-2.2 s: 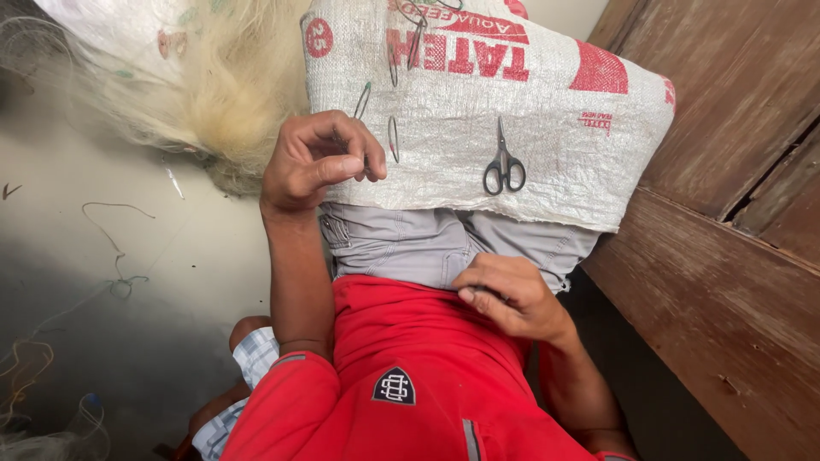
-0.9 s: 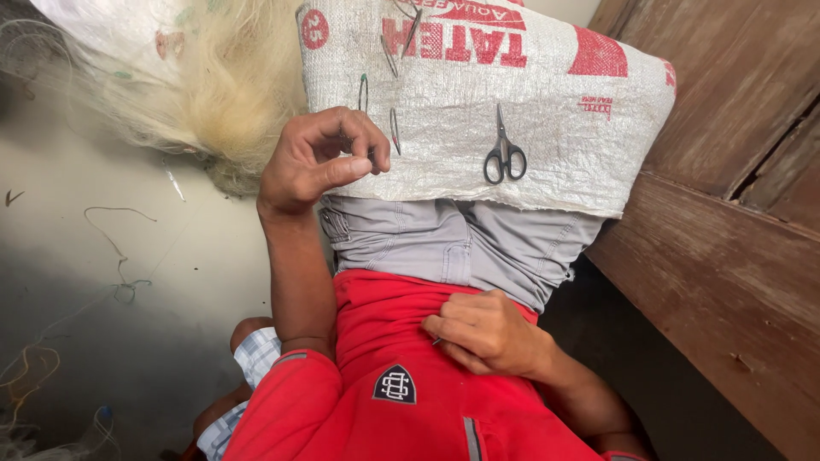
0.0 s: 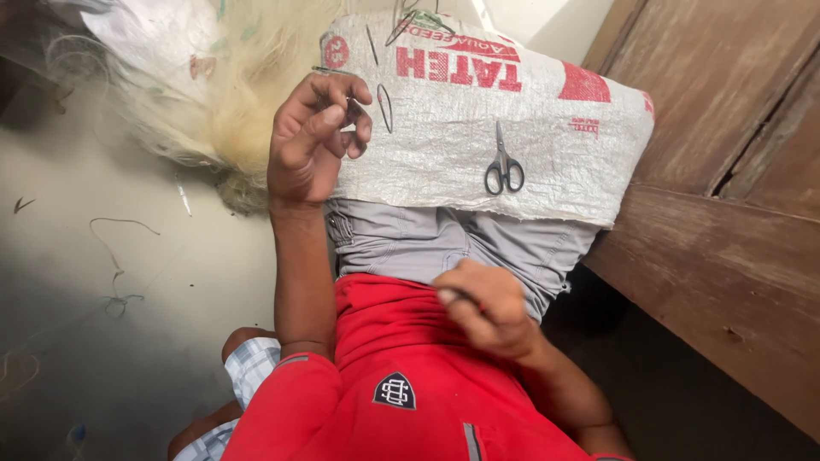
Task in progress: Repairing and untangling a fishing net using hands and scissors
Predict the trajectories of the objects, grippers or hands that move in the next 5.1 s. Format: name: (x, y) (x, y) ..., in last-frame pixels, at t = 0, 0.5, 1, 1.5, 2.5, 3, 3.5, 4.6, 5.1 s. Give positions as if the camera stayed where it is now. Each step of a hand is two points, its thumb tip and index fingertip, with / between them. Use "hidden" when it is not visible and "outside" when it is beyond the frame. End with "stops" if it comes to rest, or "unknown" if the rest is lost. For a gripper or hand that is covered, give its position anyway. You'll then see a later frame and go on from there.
black netting needle: (461, 296) (464, 157) (425, 119) (413, 121) (404, 40) (466, 37) (512, 78) (452, 117) (477, 115)
clear fishing net with metal rings: (363, 87) (385, 71) (392, 73) (389, 78) (375, 66) (392, 73) (390, 89) (381, 90) (384, 86)
left hand: (338, 114)/(341, 102) (360, 110)/(365, 99) (379, 110)/(384, 108) (376, 110)/(381, 108) (371, 119)/(381, 106) (378, 117)/(384, 106) (376, 120)/(382, 112) (371, 136)/(368, 118) (378, 136)/(376, 115)
right hand: (447, 296)/(435, 290) (476, 177)/(460, 144) (440, 125)/(421, 109) (431, 123)/(416, 108) (404, 59)/(396, 35) (478, 38)/(469, 14) (513, 92)/(474, 80) (455, 121)/(435, 120) (479, 117)/(483, 100)

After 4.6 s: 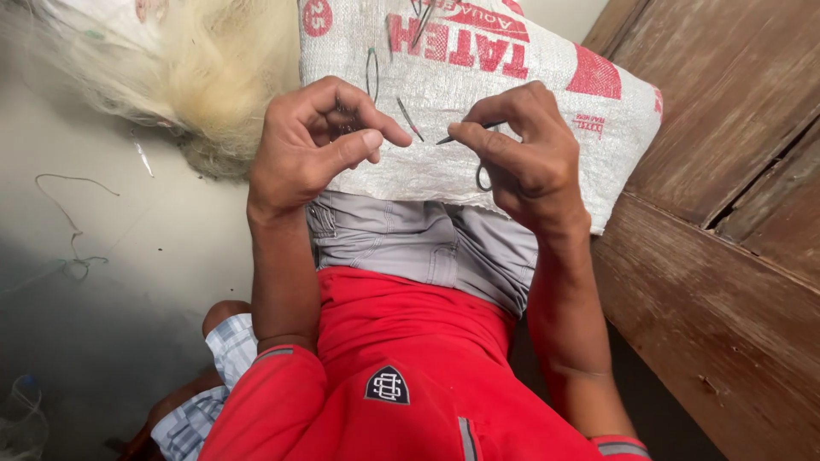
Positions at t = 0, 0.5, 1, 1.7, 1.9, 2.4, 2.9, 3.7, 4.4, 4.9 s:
black netting needle: (466, 132) (500, 142) (435, 129) (482, 187) (498, 174) (486, 171) (589, 122) (578, 258) (642, 112) outside
clear fishing net with metal rings: (388, 93) (393, 90) (388, 95) (383, 85) (382, 88) (371, 82) (376, 88) (368, 89) (375, 101) (374, 103)
left hand: (372, 146)/(372, 127) (381, 146)/(380, 123) (362, 137)/(368, 120) (383, 141)/(376, 116) (378, 139)/(367, 118) (367, 137)/(358, 116) (377, 145)/(372, 129) (369, 146)/(360, 130) (375, 153)/(372, 146) (371, 156)/(368, 152)
right hand: (469, 134)/(447, 135) (503, 145)/(510, 126) (441, 120)/(436, 127) (482, 202)/(464, 177) (477, 184)/(475, 168) (454, 191)/(459, 186) (567, 141)/(548, 137) (554, 269)/(540, 258) (629, 123)/(611, 118) outside

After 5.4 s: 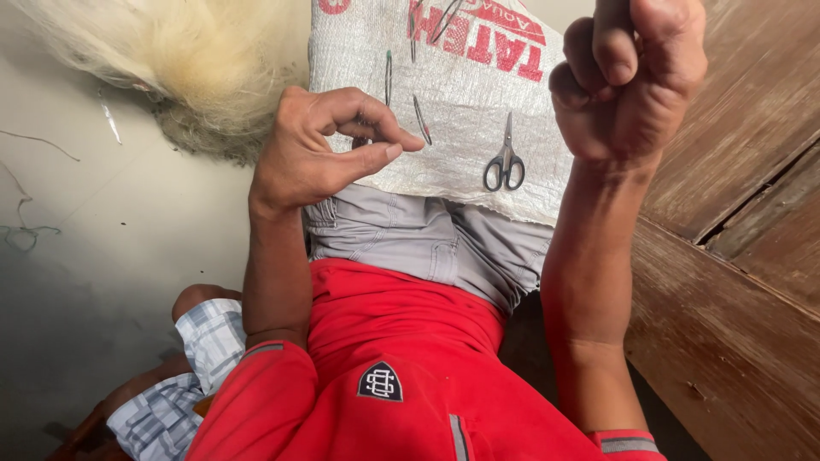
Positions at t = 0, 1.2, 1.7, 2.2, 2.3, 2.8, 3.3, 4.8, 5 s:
black netting needle: hidden hidden hidden (468, 295) (400, 282) (309, 249) (441, 122) (209, 400) (268, 367)
clear fishing net with metal rings: (404, 95) (394, 78) (392, 85) (396, 79) (415, 88) (404, 85) (396, 92) (420, 84) (417, 76)
left hand: (394, 151)/(394, 142) (378, 131)/(383, 110) (376, 143)/(381, 125) (367, 122)/(379, 125) (378, 141)/(388, 128) (372, 113)/(372, 116) (361, 118)/(369, 119) (405, 136)/(393, 114) (386, 129)/(387, 113)
right hand: outside (652, 5)/(657, 11) outside (427, 303)/(408, 295) (361, 288)/(344, 276) (292, 251)/(286, 217) (454, 127)/(443, 112) (187, 432)/(153, 421) (266, 395)/(235, 390)

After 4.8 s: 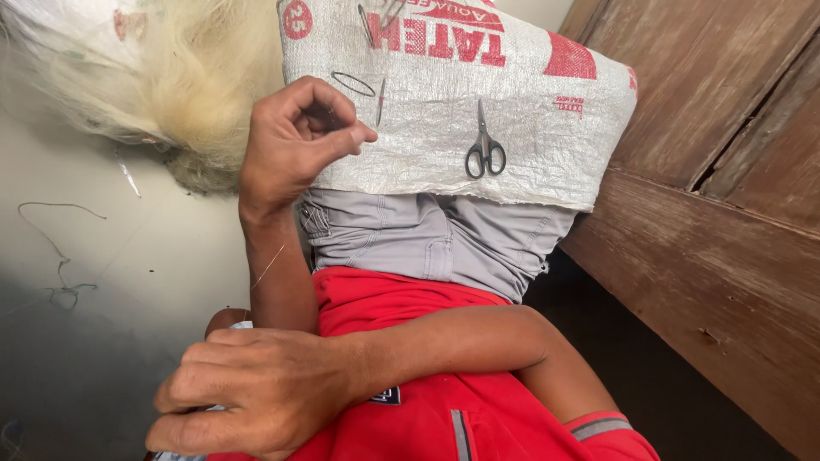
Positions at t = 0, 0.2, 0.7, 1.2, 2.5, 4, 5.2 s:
black netting needle: (205, 408) (252, 372) (398, 119) (378, 131) (395, 121) (367, 139) (453, 252)
clear fishing net with metal rings: (366, 90) (362, 83) (349, 89) (356, 99) (352, 88) (352, 95) (362, 98)
left hand: (364, 141)/(347, 122) (344, 137)/(341, 123) (330, 139)/(331, 123) (332, 146)/(339, 134) (321, 134)/(328, 125) (350, 144)/(350, 135) (331, 142)/(326, 139)
right hand: (186, 439)/(154, 433) (251, 397)/(223, 396) (414, 125)/(398, 109) (393, 134)/(378, 127) (404, 113)/(391, 115) (380, 139)/(371, 129) (430, 256)/(422, 252)

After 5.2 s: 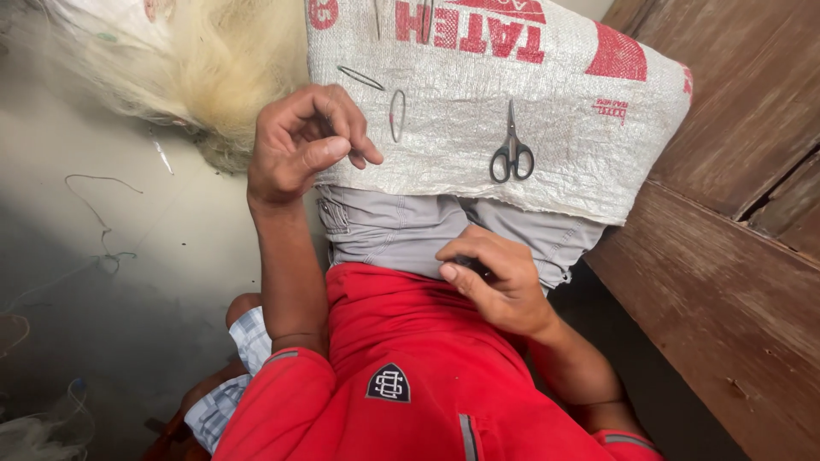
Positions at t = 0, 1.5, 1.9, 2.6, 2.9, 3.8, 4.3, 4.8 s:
black netting needle: (469, 264) (476, 291) (507, 275) (521, 221) (526, 227) (584, 260) (612, 272) (443, 143)
clear fishing net with metal rings: (379, 95) (358, 93) (343, 89) (332, 84) (335, 86) (366, 92) (385, 105) (401, 81)
left hand: (344, 144)/(341, 138) (350, 143)/(332, 128) (332, 137)/(316, 125) (312, 131)/(297, 129) (314, 131)/(299, 128) (347, 141)/(333, 140) (365, 151)/(349, 143) (336, 97)/(365, 101)
right hand: (444, 267)/(436, 261) (451, 294)/(446, 289) (488, 281)/(483, 271) (504, 229)/(501, 218) (508, 234)/(509, 222) (564, 276)/(558, 271) (583, 287)/(577, 285) (463, 107)/(402, 93)

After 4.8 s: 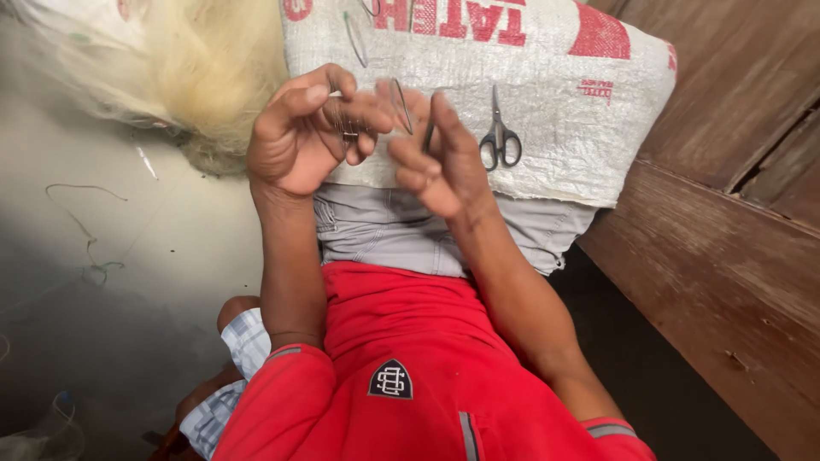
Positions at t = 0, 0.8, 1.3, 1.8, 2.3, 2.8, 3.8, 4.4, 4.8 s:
black netting needle: (428, 136) (489, 129) (516, 130) (482, 131) (463, 129) (453, 132) (265, 383) (451, 138) (445, 150)
clear fishing net with metal rings: (379, 74) (411, 82) (414, 77) (421, 91) (414, 96) (409, 91) (425, 80) (420, 86) (417, 89)
left hand: (314, 93)/(345, 96) (354, 123)/(356, 121) (371, 134)/(365, 128) (393, 146)/(393, 134) (395, 159)/(396, 145) (395, 148)/(405, 134) (396, 153)/(393, 133) (403, 155)/(401, 142) (412, 147)/(423, 137)
right hand: (445, 98)/(384, 87) (466, 125)/(461, 115) (492, 129)/(510, 89) (485, 139)/(462, 124) (467, 128)/(446, 130) (423, 139)/(398, 131) (279, 383)/(262, 376) (462, 142)/(453, 134) (452, 149)/(453, 143)

